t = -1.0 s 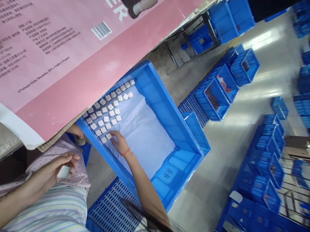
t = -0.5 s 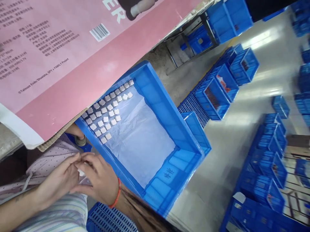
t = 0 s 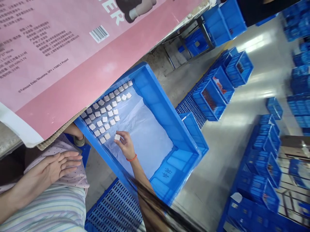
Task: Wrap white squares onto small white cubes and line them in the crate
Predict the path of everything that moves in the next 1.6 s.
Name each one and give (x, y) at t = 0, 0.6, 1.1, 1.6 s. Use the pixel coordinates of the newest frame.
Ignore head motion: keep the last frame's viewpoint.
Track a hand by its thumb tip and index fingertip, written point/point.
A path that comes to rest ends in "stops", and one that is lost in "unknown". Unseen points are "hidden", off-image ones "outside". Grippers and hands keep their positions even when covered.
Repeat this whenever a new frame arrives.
small white cube: (117, 137) (118, 133) (113, 133) hidden
right hand: (114, 138)/(115, 132) (114, 134)/(116, 130) (111, 135)/(113, 131) (118, 128)/(115, 120)

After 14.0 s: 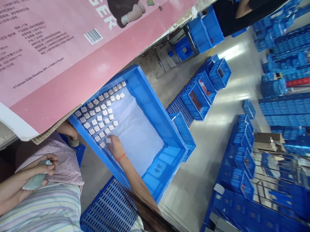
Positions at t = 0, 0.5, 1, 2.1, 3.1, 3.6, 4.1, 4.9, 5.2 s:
pale green cube with white top: hidden hidden (96, 162) (115, 137) (112, 137) (112, 137) (112, 137) hidden hidden
pale green cube with white top: hidden hidden hidden (33, 181) (38, 178) (111, 151) (120, 132) hidden hidden
right hand: (104, 141)/(105, 137) (103, 147)/(101, 140) (95, 163)/(95, 153) (114, 135)/(115, 135) (114, 134)/(113, 132) (102, 149)/(102, 144) (117, 132)/(119, 128) unknown

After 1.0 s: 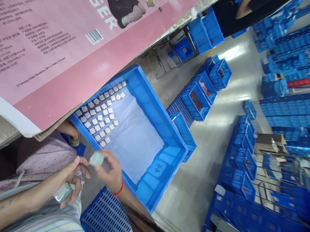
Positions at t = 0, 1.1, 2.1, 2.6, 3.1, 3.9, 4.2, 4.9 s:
pale green cube with white top: (97, 160) (116, 137) (113, 136) (113, 136) (113, 136) hidden hidden hidden
pale green cube with white top: hidden (35, 179) (40, 175) (112, 150) (120, 132) hidden hidden hidden
right hand: (96, 161)/(96, 151) (115, 134)/(116, 134) (114, 134)/(113, 131) (102, 148)/(103, 143) (118, 131)/(119, 128) unknown

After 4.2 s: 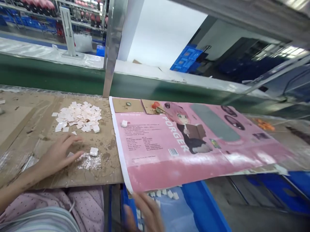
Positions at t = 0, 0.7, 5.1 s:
small white cube: (94, 151) hidden (114, 223)
left hand: (85, 145)/(85, 135) (98, 133)/(98, 130) (122, 230)/(124, 219)

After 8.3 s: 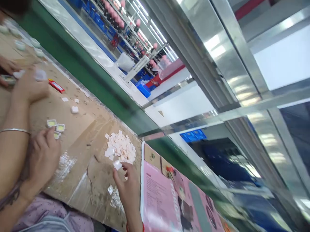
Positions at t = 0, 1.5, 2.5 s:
flat white square: (117, 165) (103, 219) (117, 208)

